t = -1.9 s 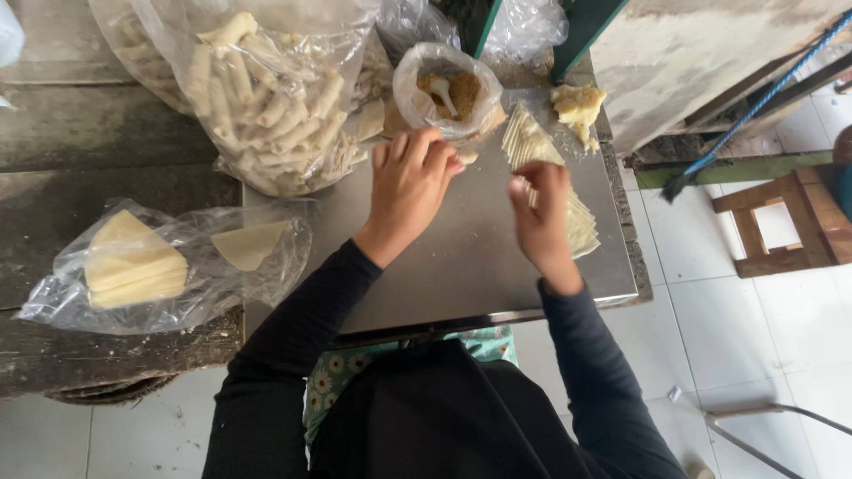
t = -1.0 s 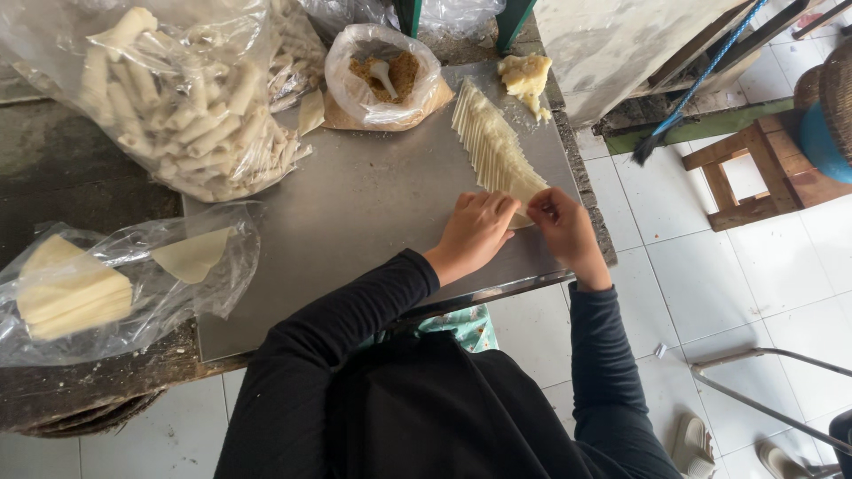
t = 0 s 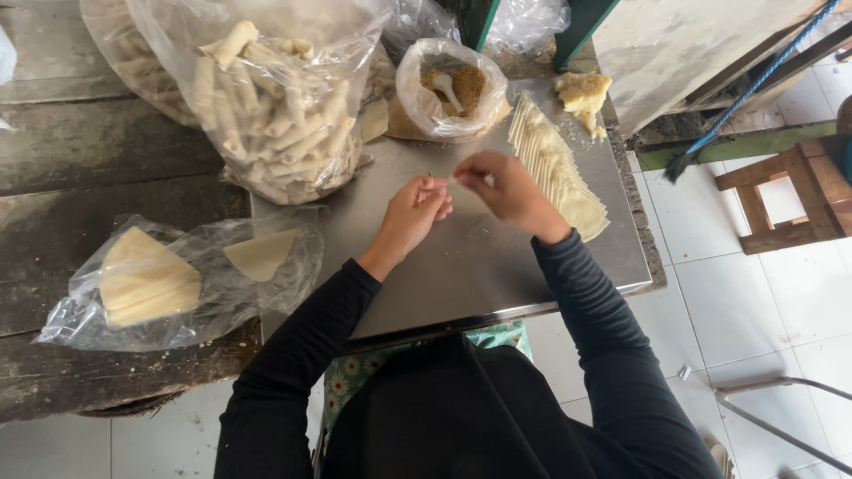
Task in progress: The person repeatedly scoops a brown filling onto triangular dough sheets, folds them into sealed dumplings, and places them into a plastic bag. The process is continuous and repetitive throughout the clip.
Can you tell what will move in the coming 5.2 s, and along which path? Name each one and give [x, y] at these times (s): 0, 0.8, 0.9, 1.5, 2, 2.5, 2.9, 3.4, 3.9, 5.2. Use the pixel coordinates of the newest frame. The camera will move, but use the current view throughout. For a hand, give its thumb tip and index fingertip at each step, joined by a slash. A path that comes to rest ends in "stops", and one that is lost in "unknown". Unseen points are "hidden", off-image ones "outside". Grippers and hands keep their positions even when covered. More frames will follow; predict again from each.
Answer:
small white plastic spoon: [447, 90] [432, 69] [429, 68] [459, 81] [500, 108] [475, 210] [488, 214] [490, 216] [481, 103] [442, 88]
triangular dough sheet: [450, 182] [461, 200] [460, 199] [461, 201] [464, 200] [461, 200] [462, 201] [462, 201] [461, 199] [458, 192]
left hand: [442, 191]/[445, 184] [446, 210]/[430, 201] [445, 210]/[432, 201] [443, 208]/[435, 193] [442, 212]/[436, 195] [441, 209]/[434, 195] [441, 209]/[434, 194] [442, 209]/[434, 194] [443, 209]/[439, 193] [456, 221]/[457, 212]
right hand: [467, 170]/[468, 162] [442, 75]/[437, 66] [436, 72]/[434, 62] [490, 60]/[475, 63] [548, 104]/[533, 102] [507, 226]/[498, 215] [517, 240]/[502, 226] [523, 240]/[508, 226] [510, 146]/[504, 128] [467, 212]/[467, 197]

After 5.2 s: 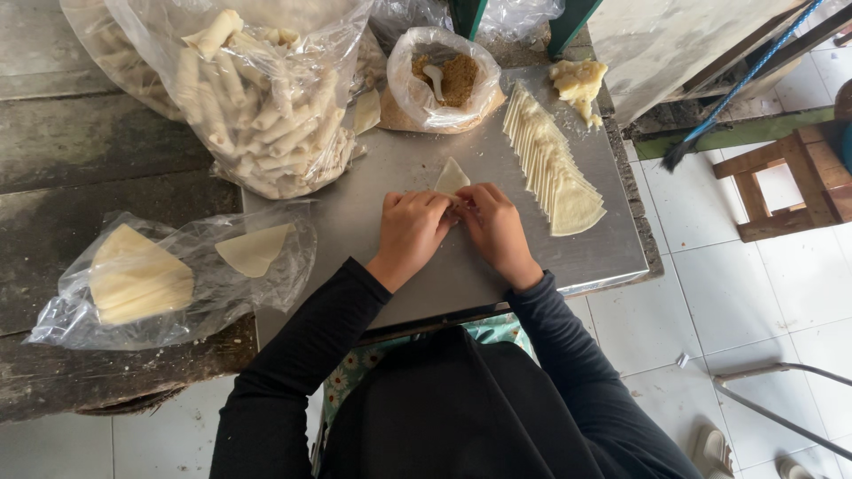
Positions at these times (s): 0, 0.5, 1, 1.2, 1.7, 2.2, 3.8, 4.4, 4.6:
left hand: [451, 216]/[452, 208] [448, 197]/[444, 197] [449, 201]/[442, 201] [448, 193]/[437, 192] [447, 191]/[438, 189] [450, 199]/[445, 198] [266, 9]/outside [547, 223]/[553, 220] [549, 236]/[552, 228]
right hand: [462, 207]/[462, 192] [457, 200]/[457, 193] [459, 202]/[463, 196] [458, 190]/[463, 184] [460, 191]/[464, 186] [463, 197]/[463, 192] [568, 236]/[576, 213] [561, 228]/[566, 217] [562, 240]/[568, 222]

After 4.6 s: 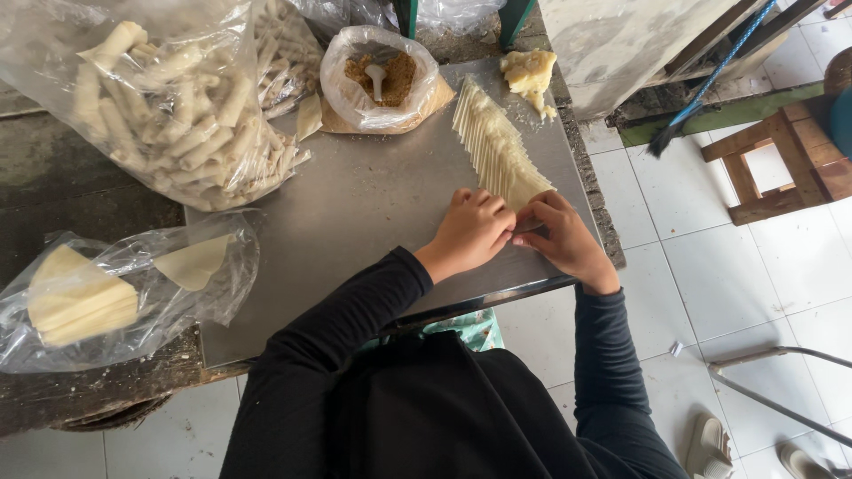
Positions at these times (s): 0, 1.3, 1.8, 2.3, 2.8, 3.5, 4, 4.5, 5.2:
small white plastic spoon: [377, 79] [377, 79] [377, 79] [377, 79] [377, 79] [361, 79] [363, 76] [405, 70] [406, 207]
triangular dough sheet: [522, 209] [521, 211] [543, 179] [485, 144] [392, 184] [393, 189] stops
left hand: [503, 235]/[505, 227] [512, 214]/[510, 207] [509, 227]/[518, 211] [455, 244]/[450, 192] [370, 195]/[361, 187] [377, 202]/[368, 203] [376, 204]/[364, 185] stops
right hand: [515, 238]/[520, 220] [523, 216]/[529, 209] [560, 159]/[555, 152] [504, 121]/[499, 112] [390, 211]/[386, 203] [367, 106]/[358, 90] [359, 66]/[355, 62] [438, 42]/[427, 45] [420, 222]/[409, 212]

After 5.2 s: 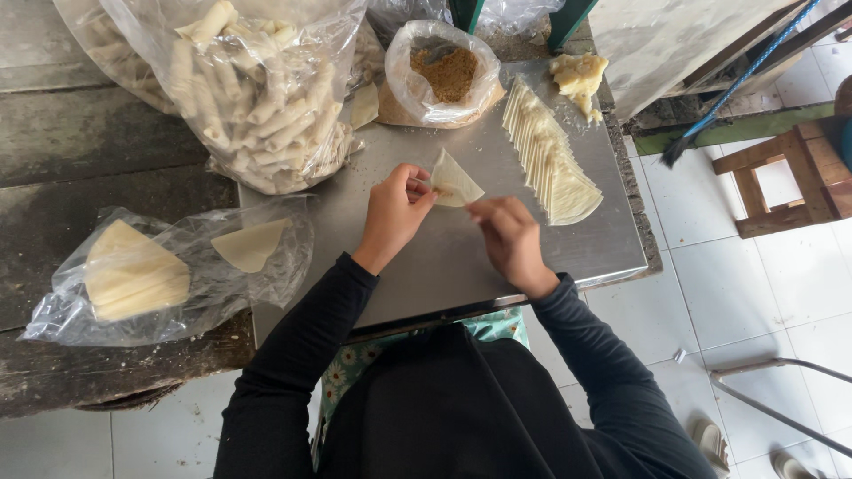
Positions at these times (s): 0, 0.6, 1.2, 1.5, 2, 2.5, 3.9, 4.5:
small white plastic spoon: [462, 201] [487, 184] [436, 79] stops
left hand: [435, 193]/[425, 178] [435, 187]/[428, 177] [442, 194]/[435, 183] [440, 193]/[438, 190] [443, 208]/[442, 201] [451, 204]/[440, 197] [435, 176]/[431, 178] [443, 190]/[437, 191]
right hand: [482, 217]/[474, 207] [511, 204]/[507, 201] [483, 163]/[484, 154] [477, 194]/[482, 188] [455, 200]/[452, 187] [453, 190]/[451, 185] [451, 176]/[458, 169] [460, 186]/[460, 179]

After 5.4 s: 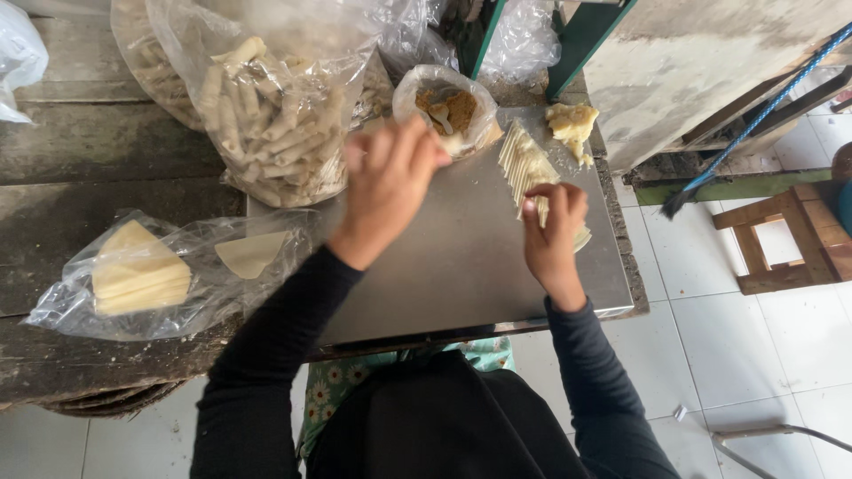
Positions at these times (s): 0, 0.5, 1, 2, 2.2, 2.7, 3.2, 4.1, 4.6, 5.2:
small white plastic spoon: [442, 116] [442, 116] [442, 116] [442, 116] [442, 116] [443, 86] [450, 97] [483, 200] [481, 218] [470, 109]
triangular dough sheet: hidden [568, 230] [560, 229] [463, 196] stops
left hand: [436, 149]/[425, 136] [498, 188]/[509, 179] [548, 233]/[547, 226] [447, 203]/[431, 181] [444, 207]/[433, 179] [442, 203]/[436, 179] [442, 203]/[434, 179] [442, 207]/[434, 181] [444, 206]/[436, 181] [444, 206]/[441, 184]
right hand: [528, 199]/[532, 193] [553, 257]/[562, 235] [565, 237]/[567, 229] [465, 148]/[472, 137] [455, 125]/[460, 109] [449, 72]/[456, 72] [467, 90]/[466, 86] [514, 211]/[513, 203] [506, 257]/[497, 238] [499, 153]/[497, 140]

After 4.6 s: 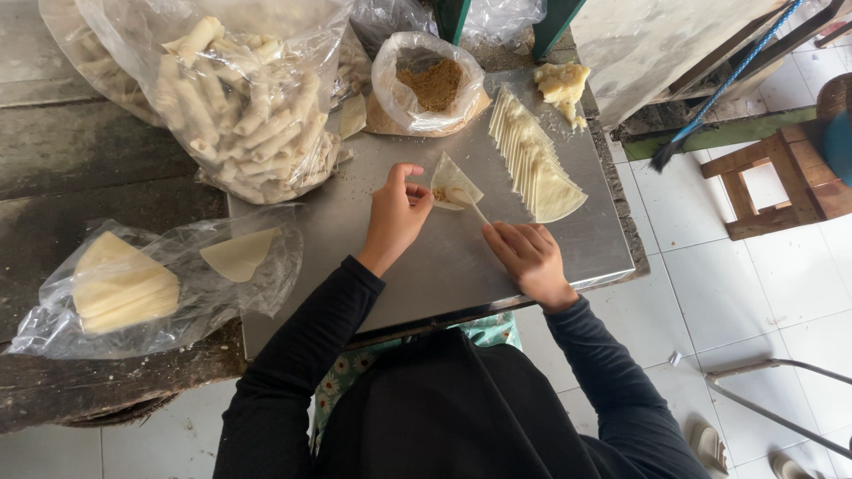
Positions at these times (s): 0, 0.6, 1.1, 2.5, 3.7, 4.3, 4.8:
small white plastic spoon: [470, 204] [447, 91] hidden hidden hidden hidden hidden
left hand: [430, 196]/[419, 171] [431, 196]/[425, 174] [441, 199]/[438, 195] [441, 196]/[440, 196] [442, 193]/[435, 191] stops
right hand: [500, 243]/[489, 225] [483, 137]/[479, 123] [478, 193]/[487, 184] [454, 209]/[450, 191] [450, 193]/[461, 187] [454, 186]/[461, 180] [456, 184]/[459, 178]

